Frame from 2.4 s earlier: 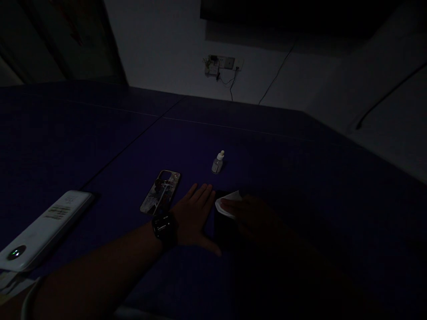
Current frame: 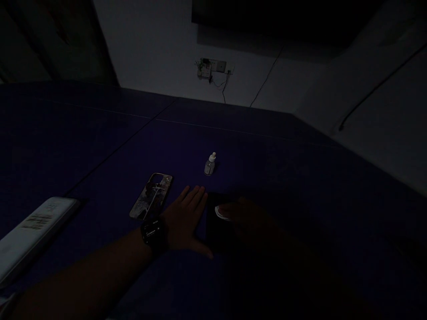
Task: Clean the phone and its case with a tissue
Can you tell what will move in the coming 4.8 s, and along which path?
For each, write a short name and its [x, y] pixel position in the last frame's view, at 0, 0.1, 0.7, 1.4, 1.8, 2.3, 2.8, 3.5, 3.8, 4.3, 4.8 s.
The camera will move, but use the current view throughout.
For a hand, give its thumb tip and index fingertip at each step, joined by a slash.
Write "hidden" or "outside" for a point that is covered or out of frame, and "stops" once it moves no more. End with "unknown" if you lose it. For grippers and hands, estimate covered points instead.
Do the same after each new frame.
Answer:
white tissue: [220, 212] [221, 221] [219, 210] [225, 215] [228, 222] [221, 218] [226, 210] [224, 219] [230, 212] [231, 213] [228, 218]
right hand: [233, 225]/[214, 215] [234, 228]/[214, 220] [231, 222]/[214, 214] [244, 225]/[222, 219] [245, 227]/[224, 223] [242, 225]/[221, 219] [242, 221]/[223, 212] [241, 226]/[222, 221] [244, 220]/[227, 215] [245, 219]/[228, 214] [243, 225]/[225, 220]

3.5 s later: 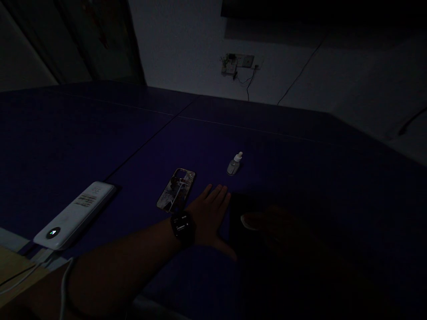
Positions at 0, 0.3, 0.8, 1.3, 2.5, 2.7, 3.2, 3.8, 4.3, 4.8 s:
white tissue: [247, 222] [254, 216] [255, 217] [252, 222] [245, 214] [257, 218] [256, 219] [245, 222] [251, 215] [258, 210]
right hand: [266, 232]/[245, 224] [270, 226]/[250, 218] [271, 226]/[252, 218] [269, 231]/[248, 223] [264, 227]/[245, 215] [275, 226]/[256, 219] [267, 231]/[249, 223] [261, 232]/[244, 223] [263, 228]/[247, 218] [276, 223]/[255, 213]

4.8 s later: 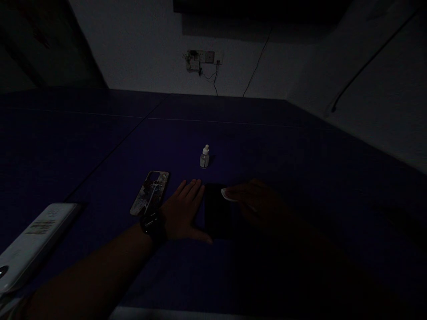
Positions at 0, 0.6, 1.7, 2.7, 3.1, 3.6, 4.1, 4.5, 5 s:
white tissue: [227, 195] [212, 215] [208, 218] [213, 220] [209, 219] [211, 214] [220, 214] [222, 212] [230, 213]
right hand: [242, 203]/[224, 198] [227, 219]/[210, 218] [224, 223]/[208, 223] [226, 224]/[210, 224] [225, 224]/[208, 223] [226, 221]/[210, 218] [237, 221]/[221, 217] [240, 220]/[222, 215] [243, 222]/[226, 217]

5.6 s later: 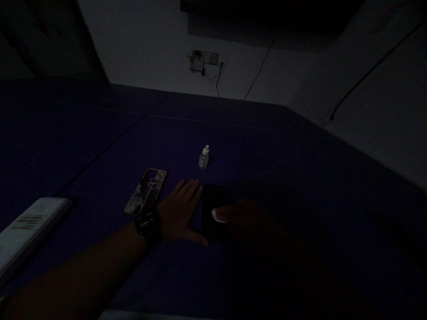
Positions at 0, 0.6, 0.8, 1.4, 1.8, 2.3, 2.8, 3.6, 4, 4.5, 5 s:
white tissue: [218, 215] [224, 219] [223, 211] [231, 214] [225, 232] [220, 235] [222, 223] [219, 232] [220, 231] [227, 231] [220, 238]
right hand: [235, 223]/[218, 218] [239, 225]/[222, 219] [239, 221]/[221, 215] [246, 221]/[230, 220] [241, 241]/[223, 241] [237, 240]/[220, 238] [239, 234]/[221, 228] [237, 241]/[218, 238] [237, 240]/[219, 239] [241, 238]/[223, 237] [237, 242]/[219, 241]

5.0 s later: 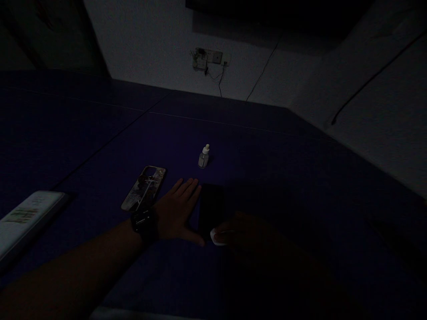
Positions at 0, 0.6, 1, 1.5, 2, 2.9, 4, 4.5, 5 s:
white tissue: [216, 237] [223, 235] [221, 226] [213, 228] [211, 232] [202, 232] [208, 232] [201, 228] [222, 223]
right hand: [234, 243]/[216, 241] [235, 241]/[218, 241] [238, 232]/[220, 230] [225, 237]/[208, 232] [225, 238]/[208, 237] [217, 240]/[201, 236] [220, 242]/[205, 237] [219, 238]/[203, 236] [235, 229]/[218, 226]

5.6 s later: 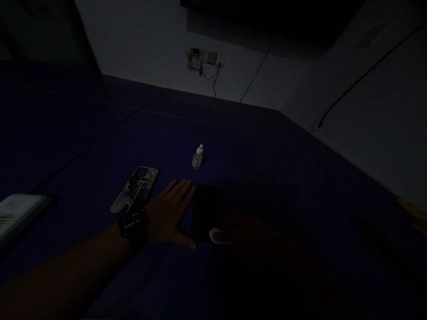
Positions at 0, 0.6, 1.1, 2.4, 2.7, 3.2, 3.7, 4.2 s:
white tissue: [217, 236] [217, 221] [217, 236] [220, 223] [216, 223] [217, 237] [206, 226] [207, 228]
right hand: [225, 238]/[213, 239] [231, 232]/[210, 220] [230, 243]/[210, 235] [230, 235]/[209, 224] [230, 236]/[208, 225] [232, 242]/[207, 237] [219, 239]/[201, 226] [217, 239]/[199, 229]

